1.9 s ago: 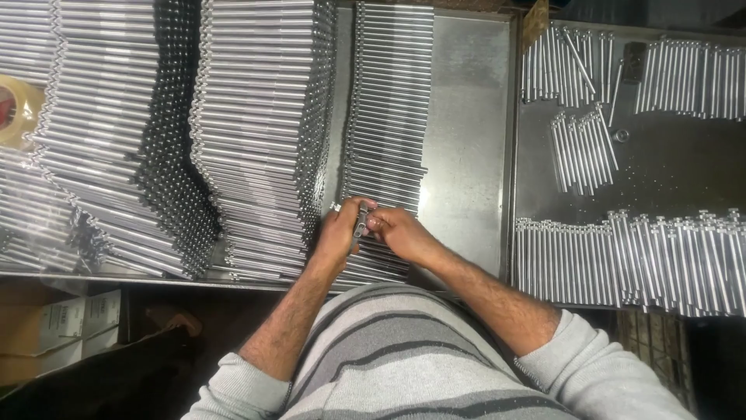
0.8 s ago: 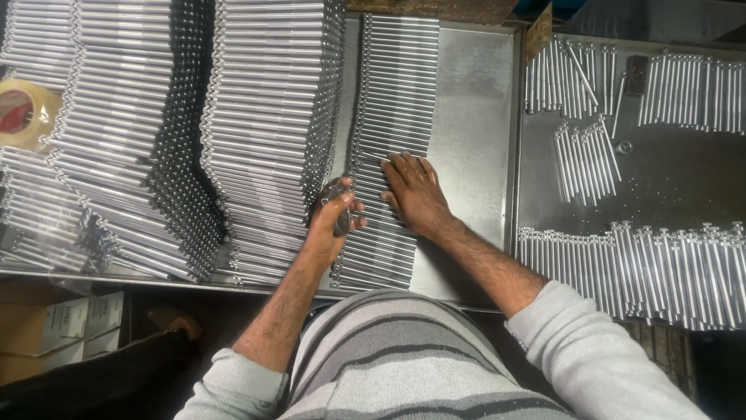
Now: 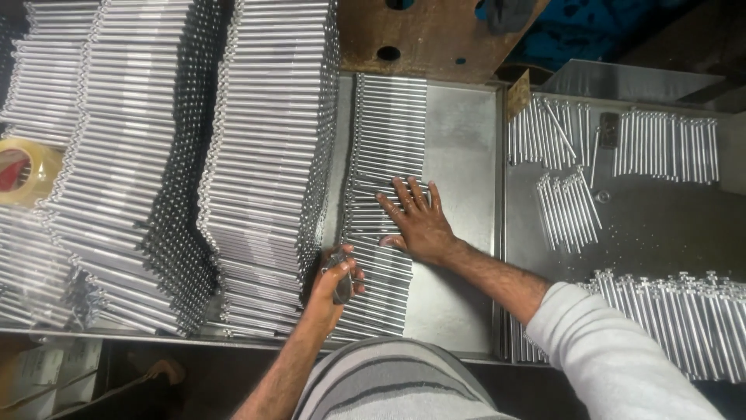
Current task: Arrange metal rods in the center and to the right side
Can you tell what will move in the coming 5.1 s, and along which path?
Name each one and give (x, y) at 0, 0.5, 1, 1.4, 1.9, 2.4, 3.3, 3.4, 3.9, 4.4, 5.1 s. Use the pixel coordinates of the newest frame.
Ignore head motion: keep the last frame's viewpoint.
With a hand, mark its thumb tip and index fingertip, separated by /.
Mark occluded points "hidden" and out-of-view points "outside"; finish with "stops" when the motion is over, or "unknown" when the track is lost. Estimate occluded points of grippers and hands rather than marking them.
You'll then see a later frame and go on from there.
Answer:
small metal gauge block: (342, 279) (358, 257) (378, 82) (380, 88) (383, 96) (352, 268) (366, 253) (368, 249) (373, 238) (363, 247) (362, 254)
bunch of metal rods: hidden hidden hidden hidden hidden hidden hidden hidden hidden (614, 286) (586, 293)
left hand: (349, 267)/(351, 250) (372, 246)/(375, 231) (397, 69)/(380, 72) (410, 37)/(394, 54) (407, 85)/(386, 82) (378, 278)/(359, 243) (386, 267)/(371, 226) (387, 262)/(373, 223) (395, 253)/(379, 218) (385, 259)/(370, 226) (382, 268)/(368, 233)
right hand: (377, 239)/(376, 196) (396, 114)/(396, 80) (488, 68)/(469, 63) (491, 70)/(460, 67) (438, 123)/(450, 108) (388, 232)/(372, 218) (448, 97)/(442, 89) (438, 144)/(446, 130) (618, 329)/(657, 331) (581, 271)/(604, 249) (569, 285)/(591, 286)

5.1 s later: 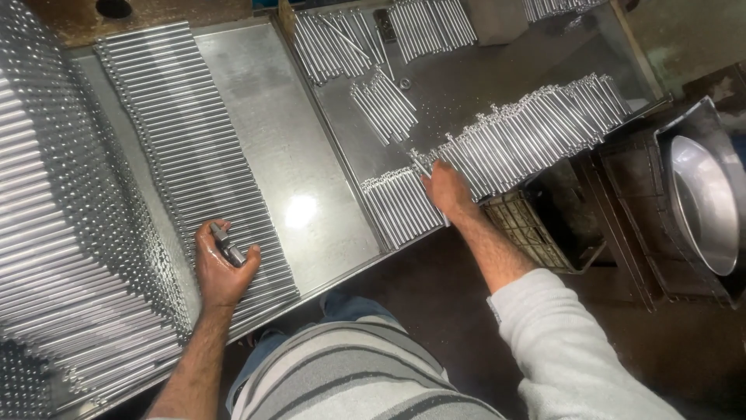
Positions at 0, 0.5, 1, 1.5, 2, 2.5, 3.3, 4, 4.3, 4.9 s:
small metal gauge block: (227, 246) (199, 262) (194, 266) (191, 258) (158, 300) (195, 322) (170, 337) (183, 338) (218, 303) (197, 321)
bunch of metal rods: (434, 178) (454, 158) (428, 212) (445, 200) (398, 195) (217, 279) (229, 269) (225, 259) (216, 277) (226, 275)
left hand: (256, 247)/(221, 223) (229, 262)/(189, 238) (228, 265)/(186, 244) (223, 261)/(183, 238) (180, 289)/(156, 265) (151, 301)/(196, 291) (127, 310)/(175, 306) (144, 318)/(193, 308) (191, 285)/(211, 290) (172, 290)/(193, 295)
right hand: (420, 179)/(435, 171) (442, 163)/(451, 165) (421, 212)/(424, 202) (435, 176)/(441, 177) (377, 198)/(377, 188) (233, 270)/(216, 279) (243, 285)/(248, 283) (240, 270)/(246, 264) (226, 290)/(234, 288) (227, 296)/(241, 295)

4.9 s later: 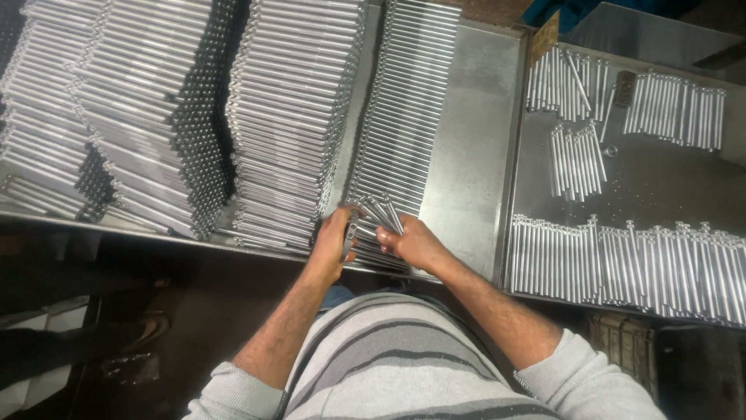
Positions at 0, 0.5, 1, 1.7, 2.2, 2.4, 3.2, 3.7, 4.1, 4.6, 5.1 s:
small metal gauge block: (349, 238) (346, 221) (343, 234) (348, 230) (341, 233) (324, 229) (328, 223) (335, 232) (340, 229) (355, 229) (345, 235)
bunch of metal rods: (386, 218) (404, 221) (531, 145) (372, 209) (381, 214) (383, 193) (392, 210) (383, 213) (367, 195) (381, 220) (377, 222)
left hand: (350, 203)/(355, 217) (327, 181)/(365, 199) (327, 199)/(363, 216) (345, 191)/(356, 212) (345, 200)/(353, 214) (316, 193)/(341, 211) (319, 186)/(346, 203) (332, 199)/(350, 210) (334, 192)/(353, 210) (358, 201)/(364, 216) (346, 199)/(362, 214)
right hand: (376, 234)/(383, 241) (395, 236)/(397, 241) (518, 164)/(532, 157) (376, 220)/(373, 219) (370, 227)/(375, 234) (394, 204)/(389, 198) (388, 226)/(390, 226) (376, 231)/(381, 236) (375, 207)/(373, 207) (360, 227)/(367, 233) (378, 229)/(376, 242)

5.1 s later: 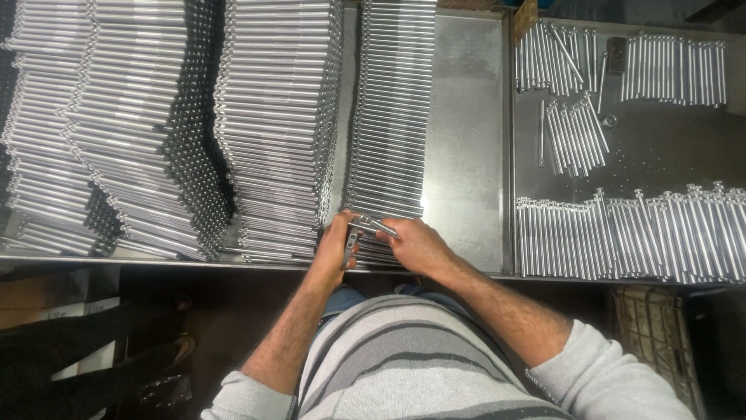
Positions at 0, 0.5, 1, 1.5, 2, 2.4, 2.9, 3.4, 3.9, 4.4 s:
small metal gauge block: (351, 245) (348, 249) (335, 246) (357, 230) (344, 217) (354, 221) (346, 224) (343, 191) (351, 193) (368, 163)
bunch of metal rods: (381, 229) (381, 234) (378, 190) (363, 229) (389, 220) (373, 227) (372, 221) hidden hidden hidden
left hand: (348, 209)/(366, 222) (336, 211)/(365, 228) (345, 228)/(347, 221) (375, 243)/(366, 209) (360, 223)/(353, 198) (374, 235)/(367, 202) (369, 237)/(362, 215) (360, 188)/(349, 178) (365, 189)/(358, 177) (391, 178)/(373, 149)
right hand: (383, 236)/(383, 249) (371, 242)/(383, 254) (398, 198)/(389, 195) (371, 234)/(365, 242) (401, 225)/(402, 238) (386, 228)/(384, 243) (383, 226)/(384, 234) (439, 193)/(439, 184) (397, 214)/(380, 186) (400, 93)/(387, 71)

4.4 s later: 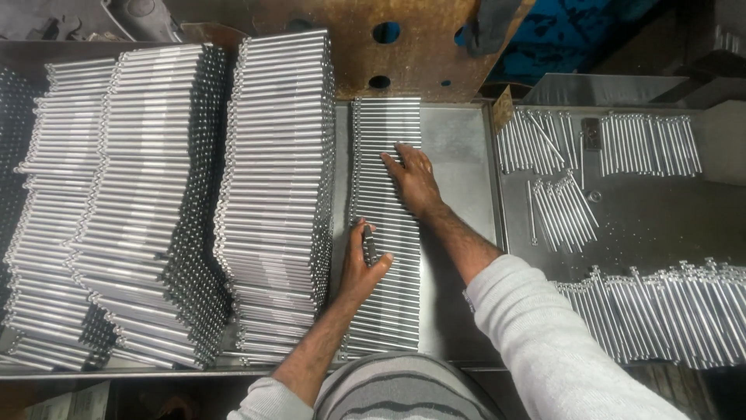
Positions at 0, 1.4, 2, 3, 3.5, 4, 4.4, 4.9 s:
small metal gauge block: (368, 245) (375, 253) (374, 254) (387, 253) (376, 247) (363, 305) (378, 322) (372, 327)
single metal rod: (533, 211) (554, 199) hidden hidden hidden hidden hidden hidden
bunch of metal rods: hidden hidden (609, 301) (625, 275) (537, 258) (473, 257) (394, 298) (405, 298)
left hand: (391, 259)/(372, 231) (397, 266)/(379, 236) (398, 267)/(382, 237) (403, 265)/(385, 231) (395, 258)/(383, 236) (381, 300)/(371, 281) (365, 293)/(376, 299) (363, 290)/(376, 301)
right hand: (395, 174)/(382, 156) (519, 198)/(543, 183) (555, 298)/(589, 283) (598, 270)/(618, 275) (543, 250)/(540, 231) (450, 264)/(449, 257) (400, 307)/(401, 305) (406, 312)/(410, 310)

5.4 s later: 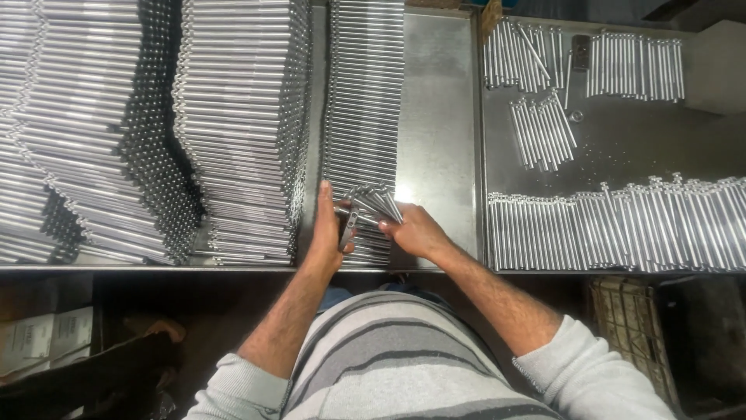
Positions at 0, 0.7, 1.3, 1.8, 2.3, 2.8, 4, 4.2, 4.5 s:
small metal gauge block: (349, 229) (329, 229) (320, 224) (333, 234) (337, 234) (325, 234) (322, 223) stops
bunch of metal rods: (379, 207) (383, 202) (419, 203) (480, 143) (364, 206) (367, 206) (354, 211) (360, 201) (356, 213)
left hand: (319, 180)/(354, 203) (296, 189)/(340, 206) (272, 189)/(338, 201) (292, 197)/(351, 212) (293, 189)/(341, 208) (286, 192)/(335, 212) (343, 230)/(329, 206) (340, 237)/(327, 209) (344, 239)/(335, 208)
right hand: (381, 223)/(384, 226) (381, 220)/(387, 222) (414, 215)/(416, 221) (481, 166)/(485, 162) (351, 222)/(358, 230) (357, 225)/(367, 229) (358, 229)/(364, 231) (367, 217)/(370, 219) (349, 232)/(358, 237)

